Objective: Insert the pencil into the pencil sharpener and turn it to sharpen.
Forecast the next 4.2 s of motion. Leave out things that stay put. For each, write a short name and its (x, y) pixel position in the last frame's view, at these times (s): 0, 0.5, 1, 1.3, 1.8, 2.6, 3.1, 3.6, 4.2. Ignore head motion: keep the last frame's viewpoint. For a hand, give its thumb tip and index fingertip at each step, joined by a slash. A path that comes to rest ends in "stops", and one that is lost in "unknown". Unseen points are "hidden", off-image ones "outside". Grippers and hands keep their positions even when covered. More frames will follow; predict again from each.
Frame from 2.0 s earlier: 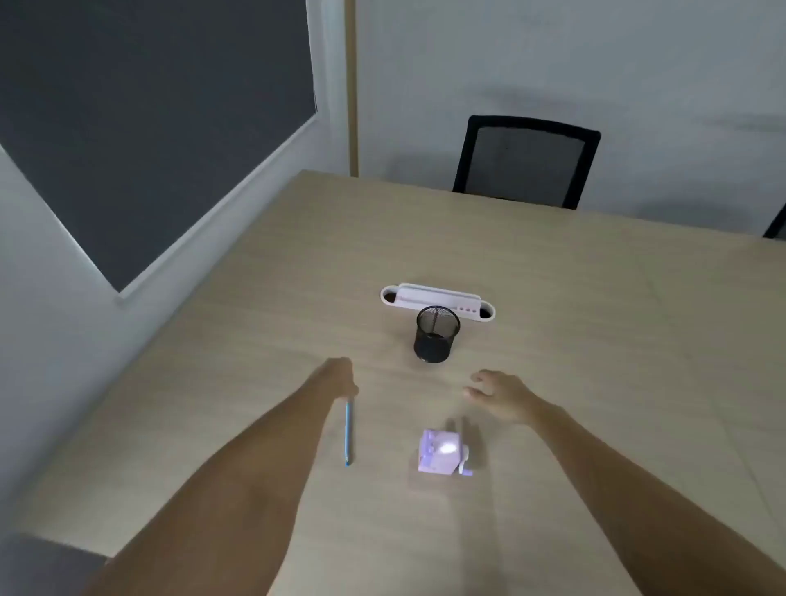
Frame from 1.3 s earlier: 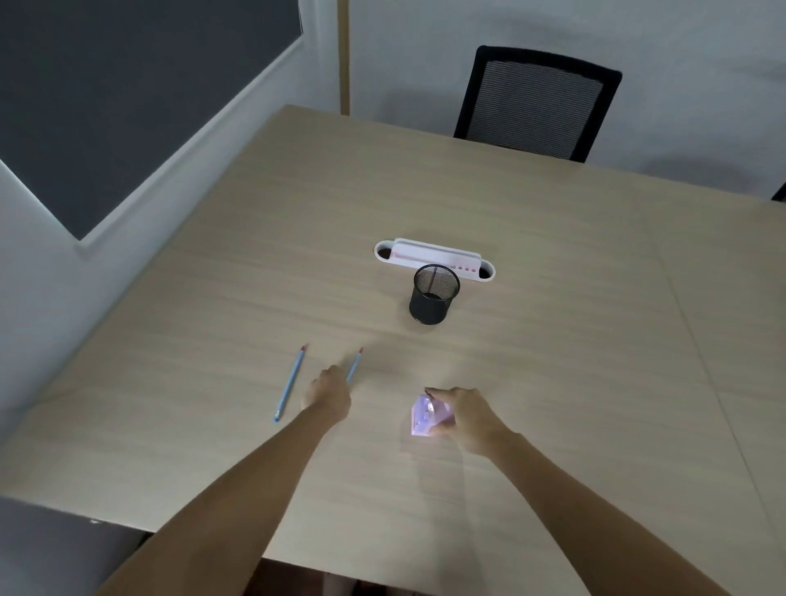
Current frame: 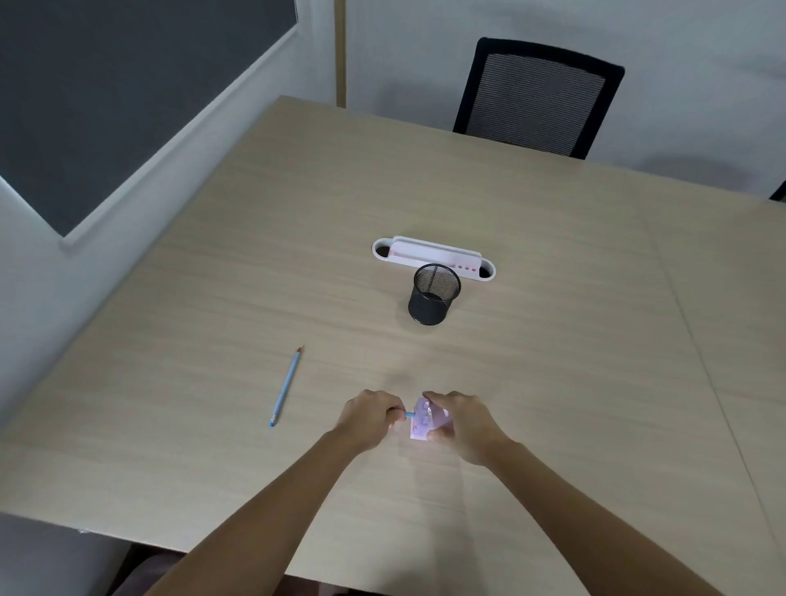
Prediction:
purple hand-crank pencil sharpener: (430, 419) (436, 422) (446, 427) (448, 425) (449, 417) (446, 424) (447, 420) (451, 419) (450, 426)
left hand: (395, 409)/(400, 418) (414, 413)/(407, 374) (427, 466)/(435, 432) (427, 450)/(437, 427) (435, 455)/(439, 424) (426, 447)/(436, 423) (426, 454)/(437, 418) (438, 453)/(440, 423) (429, 459)/(440, 426)
right hand: (433, 431)/(426, 403) (453, 435)/(467, 371) (463, 448)/(453, 442) (465, 453)/(470, 471) (467, 396)/(462, 409) (465, 423)/(458, 439) (463, 400)/(461, 410) (472, 391)/(471, 411) (508, 354)/(497, 368)

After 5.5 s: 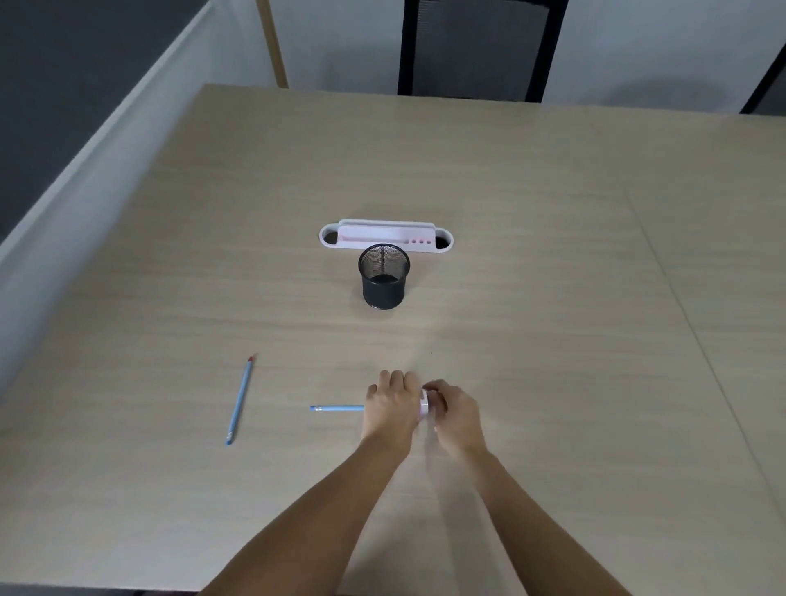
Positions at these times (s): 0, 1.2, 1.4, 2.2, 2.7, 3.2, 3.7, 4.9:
left hand: (399, 413)/(403, 411) (407, 436)/(404, 411) (395, 432)/(406, 411) (393, 432)/(404, 410) (400, 451)/(403, 410) (411, 436)/(405, 412) (395, 445)/(403, 411) (392, 444)/(405, 409)
right hand: (437, 396)/(423, 392) (438, 409)/(437, 436) (429, 372)/(430, 388) (432, 403)/(428, 418) (428, 371)/(429, 387) (439, 394)/(441, 422) (435, 425)/(438, 453) (435, 416)/(436, 434)

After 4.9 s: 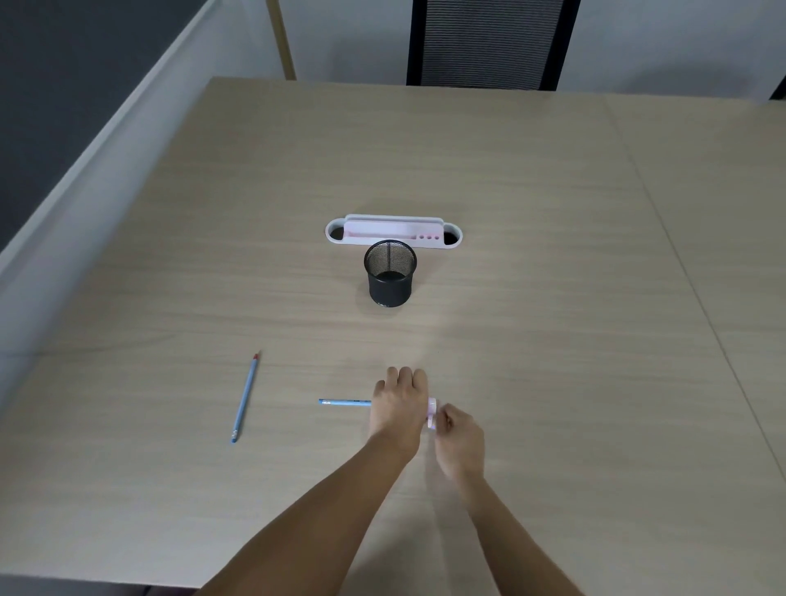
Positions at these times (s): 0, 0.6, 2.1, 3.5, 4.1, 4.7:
purple hand-crank pencil sharpener: (420, 409) (420, 408) (422, 406) (424, 401) (424, 407) (404, 405)
left hand: (397, 445)/(411, 409) (400, 436)/(411, 409) (411, 440)/(413, 402) (409, 443)/(413, 402) (412, 437)/(412, 393) (378, 398)/(375, 404)
right hand: (441, 417)/(442, 435) (442, 412)/(437, 424) (446, 410)/(447, 442) (446, 374)/(447, 401) (445, 411)/(439, 419) (414, 414)/(408, 390)

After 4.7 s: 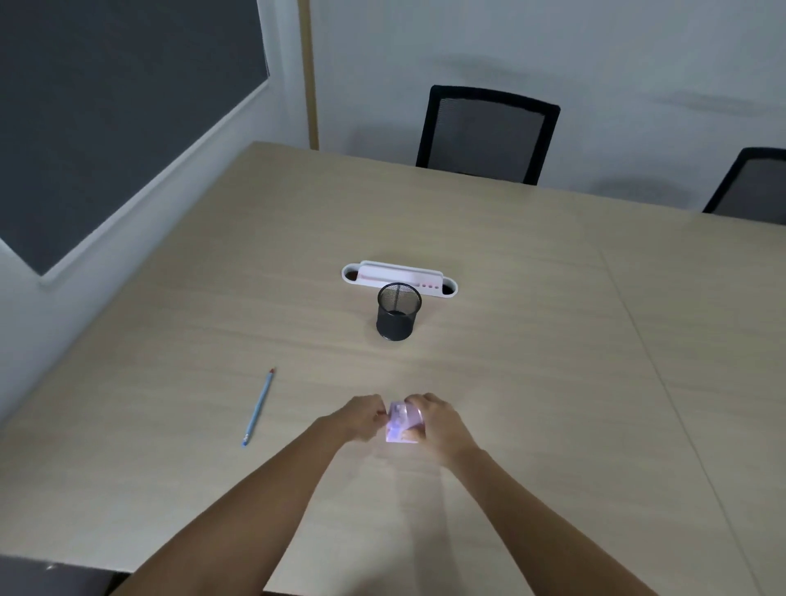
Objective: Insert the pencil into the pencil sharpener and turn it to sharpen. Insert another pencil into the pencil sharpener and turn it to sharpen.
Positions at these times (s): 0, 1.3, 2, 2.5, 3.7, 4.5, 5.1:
blue pencil: (259, 407) (260, 396) (354, 416) (377, 416) (348, 432) stops
purple hand-crank pencil sharpener: (404, 421) (402, 422) (402, 422) (400, 424) (405, 437) stops
left hand: (382, 413)/(377, 421) (262, 403)/(243, 399) (349, 411)/(355, 414) (371, 410)/(378, 418) (401, 467)/(397, 437) (391, 478)/(395, 436) (399, 472)/(395, 441)
right hand: (413, 429)/(408, 409) (409, 430)/(406, 402) (407, 430)/(408, 405) (402, 429)/(405, 407) (427, 423)/(429, 448) (423, 406)/(422, 427) (421, 401)/(421, 423)

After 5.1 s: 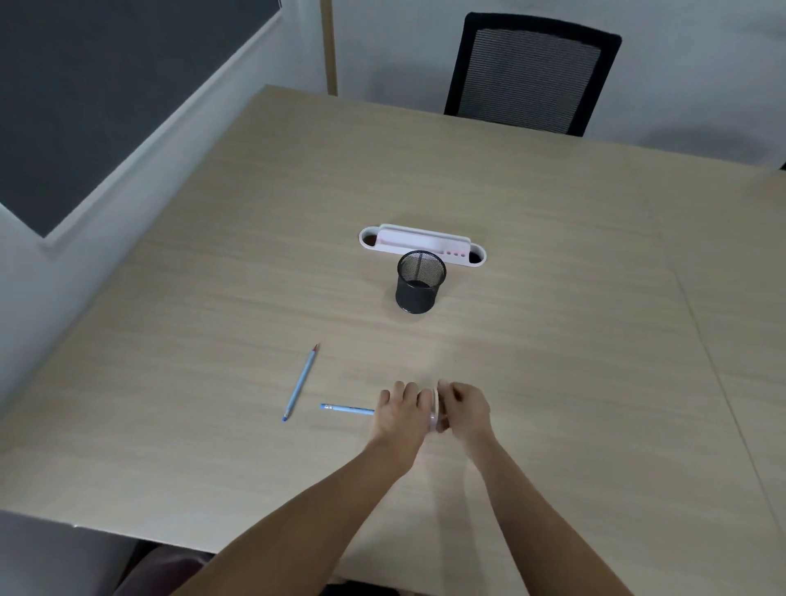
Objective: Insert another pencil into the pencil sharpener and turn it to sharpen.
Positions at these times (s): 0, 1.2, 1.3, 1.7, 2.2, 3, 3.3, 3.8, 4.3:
left hand: (416, 454)/(413, 423) (412, 425)/(418, 397) (409, 426)/(417, 398) (414, 457)/(417, 413) (414, 457)/(417, 423) (412, 426)/(417, 398) (412, 423)/(419, 397) (416, 418)/(418, 394) (405, 429)/(418, 397)
right hand: (443, 383)/(441, 406) (443, 386)/(444, 410) (436, 388)/(439, 401) (447, 419)/(438, 448) (445, 440)/(441, 461) (445, 420)/(447, 457) (438, 383)/(440, 405) (449, 414)/(452, 441) (444, 442)/(440, 453)

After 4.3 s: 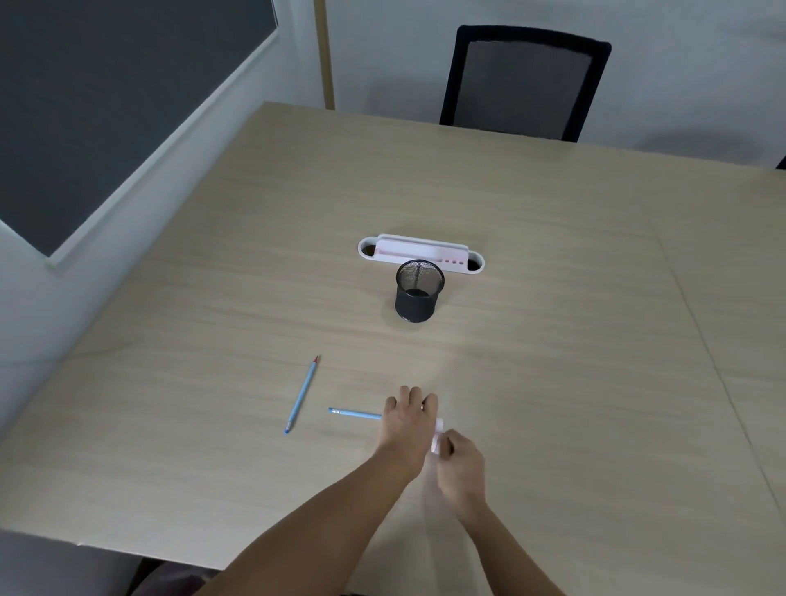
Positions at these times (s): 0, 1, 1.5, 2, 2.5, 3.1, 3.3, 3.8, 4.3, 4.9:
left hand: (408, 438)/(420, 405) (423, 474)/(426, 430) (430, 444)/(429, 415) (425, 451)/(429, 415) (420, 463)/(428, 425) (419, 464)/(426, 424) (419, 456)/(427, 417) (421, 465)/(426, 421) (423, 453)/(428, 418) (416, 437)/(427, 401)
right hand: (447, 451)/(444, 462) (474, 365)/(463, 379) (460, 416)/(463, 447) (455, 451)/(450, 474) (451, 430)/(449, 453) (451, 426)/(445, 443) (457, 437)/(453, 468) (455, 431)/(449, 449) (451, 387)/(456, 404) (449, 443)/(447, 449)

